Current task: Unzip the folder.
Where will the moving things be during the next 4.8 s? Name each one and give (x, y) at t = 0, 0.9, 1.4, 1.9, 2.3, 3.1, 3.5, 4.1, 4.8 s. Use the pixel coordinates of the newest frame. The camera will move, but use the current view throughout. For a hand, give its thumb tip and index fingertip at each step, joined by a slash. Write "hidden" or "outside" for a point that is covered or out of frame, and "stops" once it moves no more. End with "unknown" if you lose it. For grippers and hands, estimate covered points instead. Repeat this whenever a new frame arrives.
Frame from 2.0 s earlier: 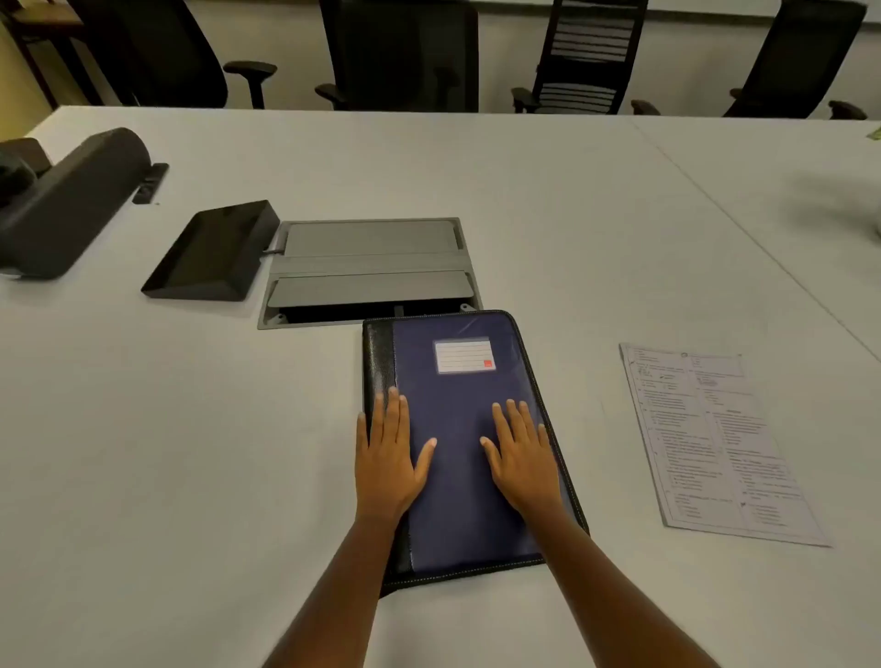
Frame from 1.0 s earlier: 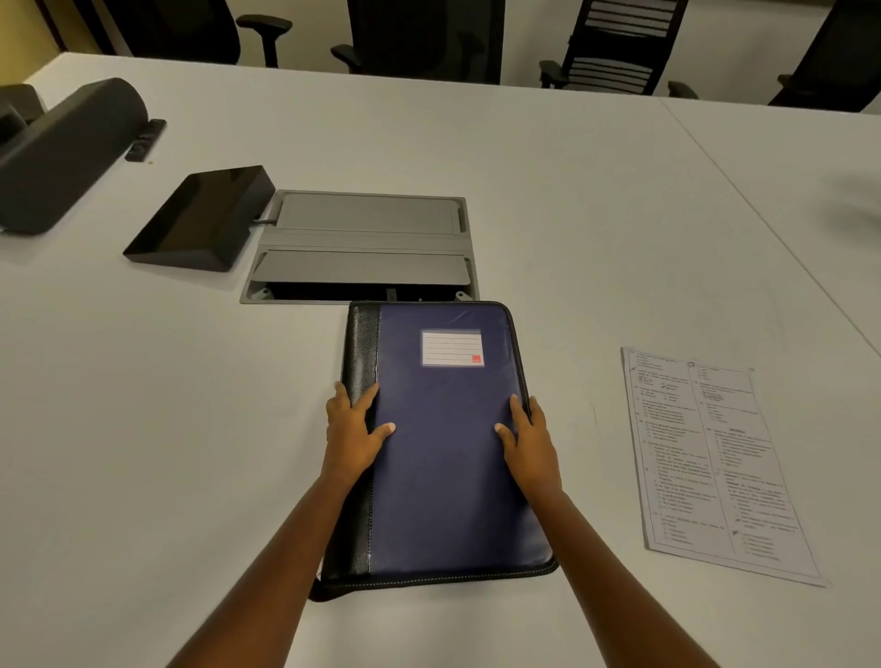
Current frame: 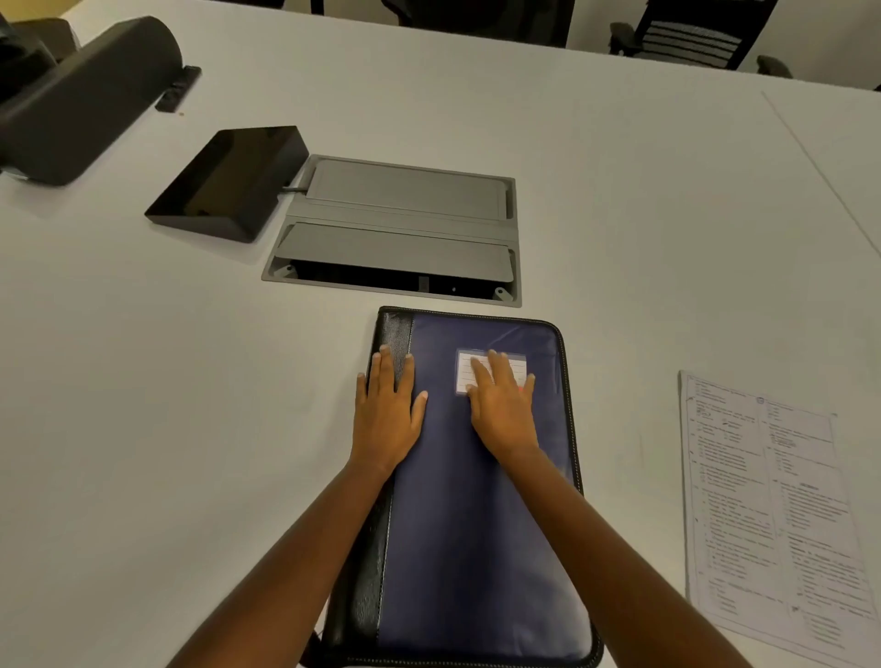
navy blue zippered folder: (464, 475) (472, 451) (472, 450) (469, 451) (470, 452) (466, 473) stops
left hand: (421, 388)/(404, 347) (428, 354)/(410, 318) (427, 354)/(409, 318) (428, 355)/(410, 318) (429, 357)/(411, 319) (503, 415)/(484, 372) (502, 412)/(484, 369) (501, 411)/(483, 370) (509, 497)/(495, 447)
right hand: (473, 382)/(478, 353) (404, 304)/(400, 309) (428, 299)/(424, 304) (485, 307)/(477, 309) (554, 316)/(544, 316) (574, 341)/(568, 346) (588, 371)/(578, 373) (589, 459)/(579, 456) (589, 461)/(583, 459)

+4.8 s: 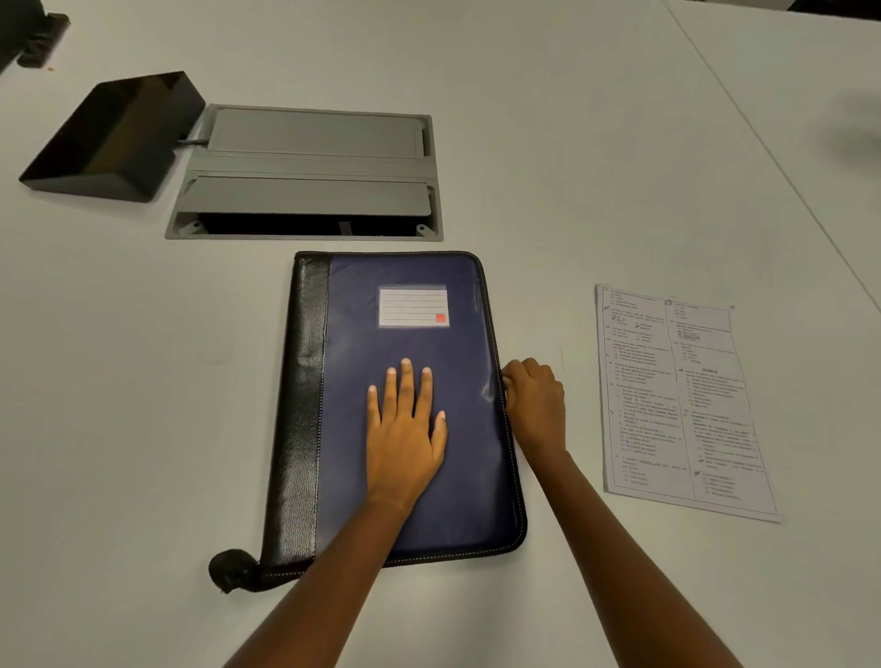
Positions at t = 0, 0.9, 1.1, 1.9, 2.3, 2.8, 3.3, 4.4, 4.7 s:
navy blue zippered folder: (392, 402) (389, 404) (388, 407) (386, 371) (387, 371) (394, 361) (395, 354) (392, 347) (390, 347)
left hand: (438, 415)/(422, 372) (438, 408)/(422, 365) (439, 428)/(422, 381) (437, 437)/(420, 390) (474, 510)/(459, 421) (494, 471)/(477, 394) (502, 470)/(482, 391) (377, 517)/(381, 410) (377, 514)/(376, 410)
right hand: (511, 373)/(507, 373) (527, 476)/(522, 473) (527, 480)/(522, 482) (523, 421)/(517, 420) (519, 415)/(513, 417) (550, 445)/(542, 449) (518, 484)/(515, 483) (470, 500)/(467, 498) (455, 501)/(454, 500)

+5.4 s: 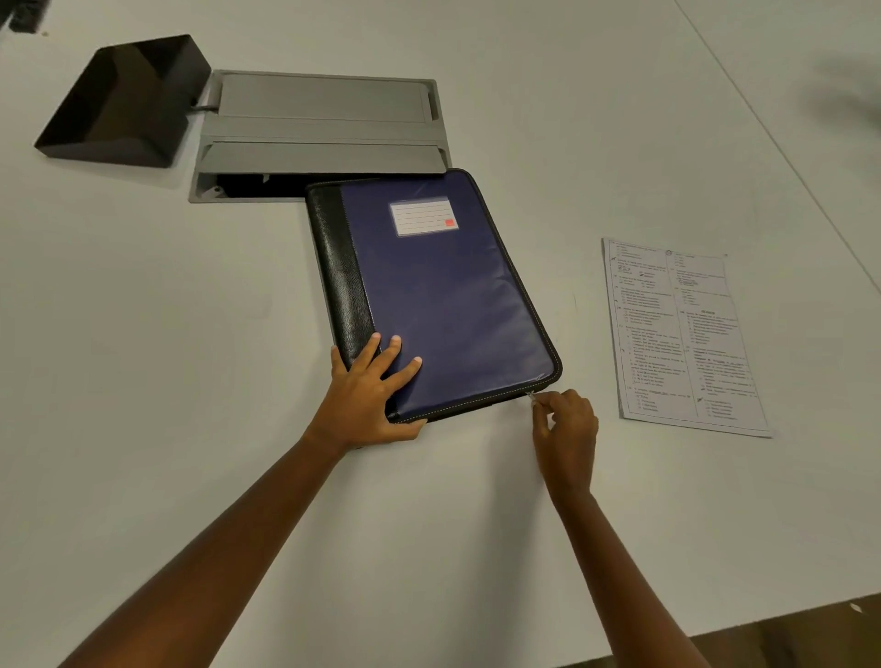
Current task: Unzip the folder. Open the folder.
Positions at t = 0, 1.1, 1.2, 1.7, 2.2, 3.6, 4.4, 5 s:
navy blue zippered folder: (428, 285) (435, 282) (435, 282) (437, 284) (438, 284) (433, 297) (398, 303) (324, 306)
left hand: (432, 421)/(418, 354) (397, 368)/(386, 323) (382, 381)/(364, 326) (389, 394)/(363, 331) (388, 390)/(364, 331) (380, 380)/(354, 340) (365, 175)/(357, 102) (155, 291)/(90, 223)
right hand: (541, 404)/(535, 403) (440, 421)/(440, 416) (437, 422)/(439, 416) (422, 435)/(422, 431) (373, 464)/(373, 456) (539, 384)/(538, 378) (347, 301)/(336, 275) (469, 363)/(483, 338)

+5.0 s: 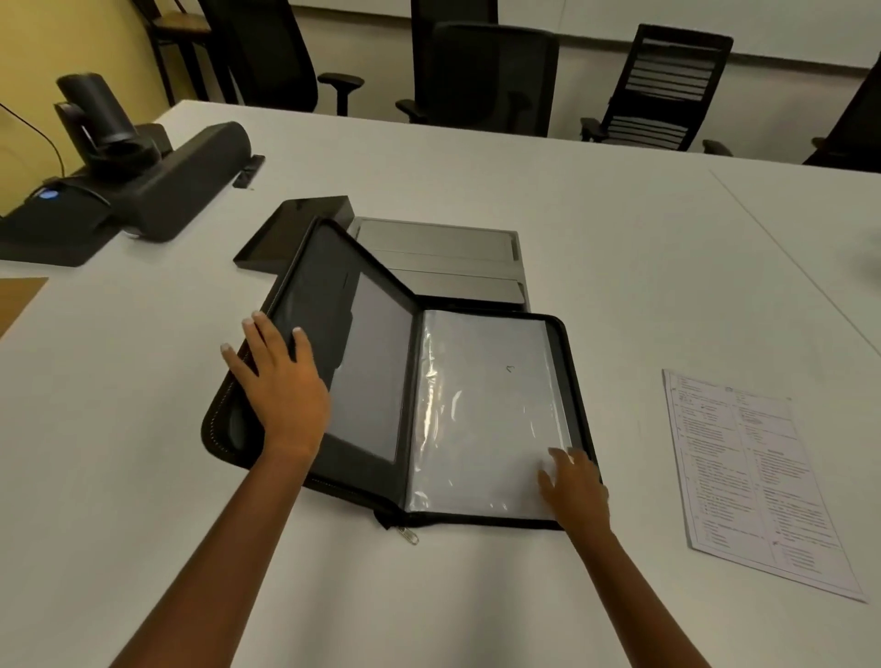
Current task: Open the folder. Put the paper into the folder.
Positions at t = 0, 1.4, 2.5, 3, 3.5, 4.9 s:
printed paper sheets: (750, 474) (750, 474) (750, 474) (753, 472) (754, 472) (591, 361)
left hand: (319, 373)/(294, 323) (501, 452)/(473, 421) (689, 491)/(688, 501) (709, 494)/(691, 490) (698, 501)/(684, 480) (527, 367)/(537, 350)
right hand: (540, 466)/(553, 445) (582, 492)/(597, 460) (737, 517)/(736, 492) (734, 517)/(740, 492) (745, 513)/(738, 492) (645, 438)/(648, 413)

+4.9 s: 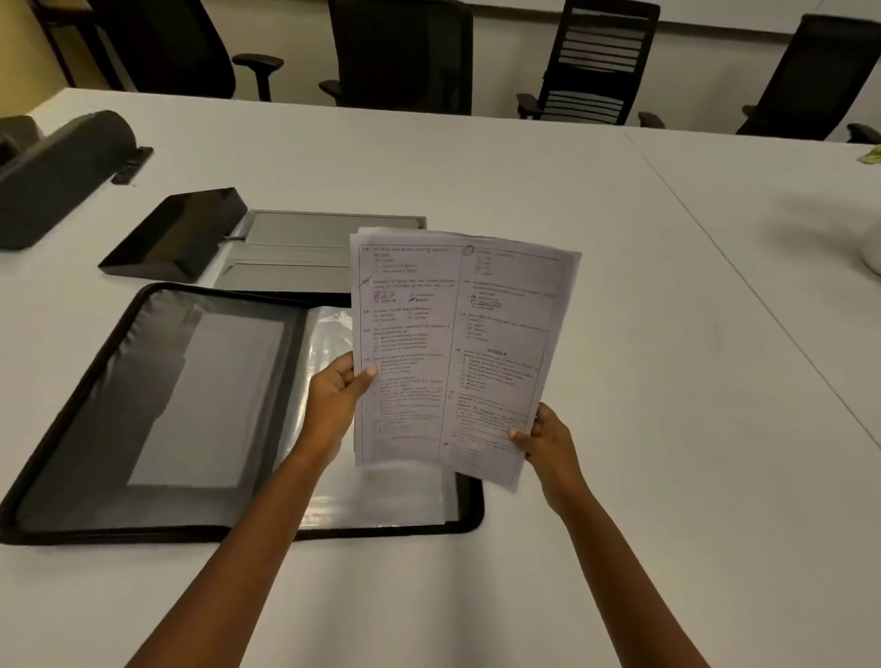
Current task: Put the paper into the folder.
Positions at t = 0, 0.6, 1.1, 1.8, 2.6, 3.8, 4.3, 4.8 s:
printed paper sheets: (456, 354) (433, 348) (429, 355) (479, 342) (479, 342) (475, 190) (451, 209) (414, 217)
left hand: (374, 368)/(379, 349) (335, 373)/(347, 359) (326, 345)/(341, 352) (346, 353)/(344, 310) (352, 330)/(351, 308) (392, 306)/(404, 303) (384, 306)/(390, 299) (318, 300)/(317, 297)
right hand: (509, 432)/(509, 406) (467, 397)/(467, 376) (463, 370)/(464, 357) (497, 361)/(503, 350) (498, 362)/(502, 352) (454, 246)/(465, 240) (445, 260)/(455, 252) (427, 258)/(432, 247)

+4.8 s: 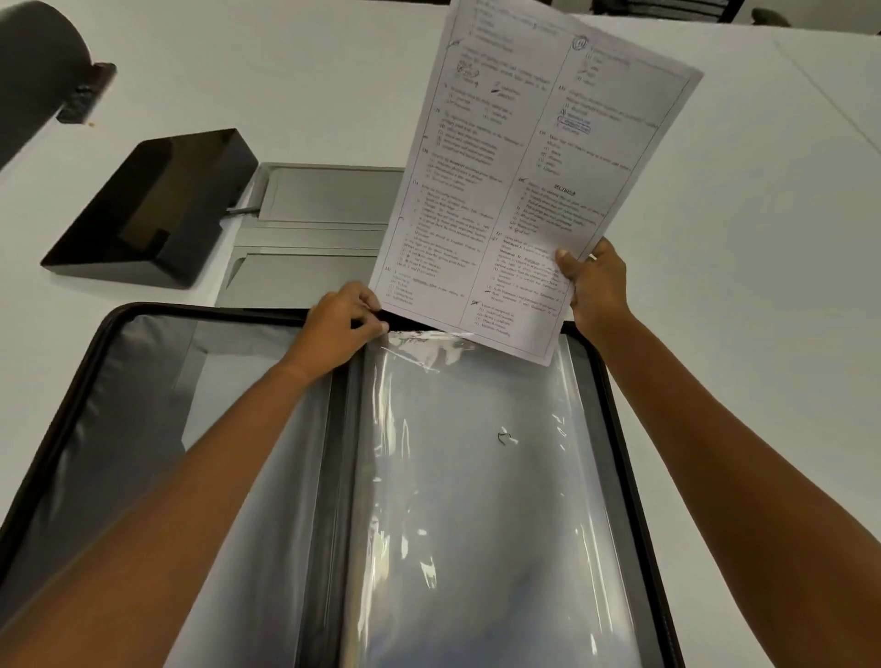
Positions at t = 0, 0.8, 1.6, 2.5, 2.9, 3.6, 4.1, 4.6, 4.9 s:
printed paper sheets: (523, 179) (490, 191) (480, 175) (466, 177) (471, 170) (473, 183) (475, 185) (463, 193) (455, 200)
left hand: (384, 324)/(380, 318) (378, 324)/(377, 334) (375, 322)/(375, 320) (381, 324)/(372, 337) (380, 320)/(376, 330) (378, 329)/(380, 318) (378, 321)/(377, 328) (373, 327)/(368, 329) (363, 323)/(363, 329)
right hand: (555, 254)/(564, 235) (545, 242)/(549, 218) (546, 219)/(547, 195) (536, 220)/(535, 191) (541, 212)/(542, 189) (543, 227)/(542, 208) (544, 228)/(545, 206) (538, 227)/(533, 205) (529, 230)/(523, 211)

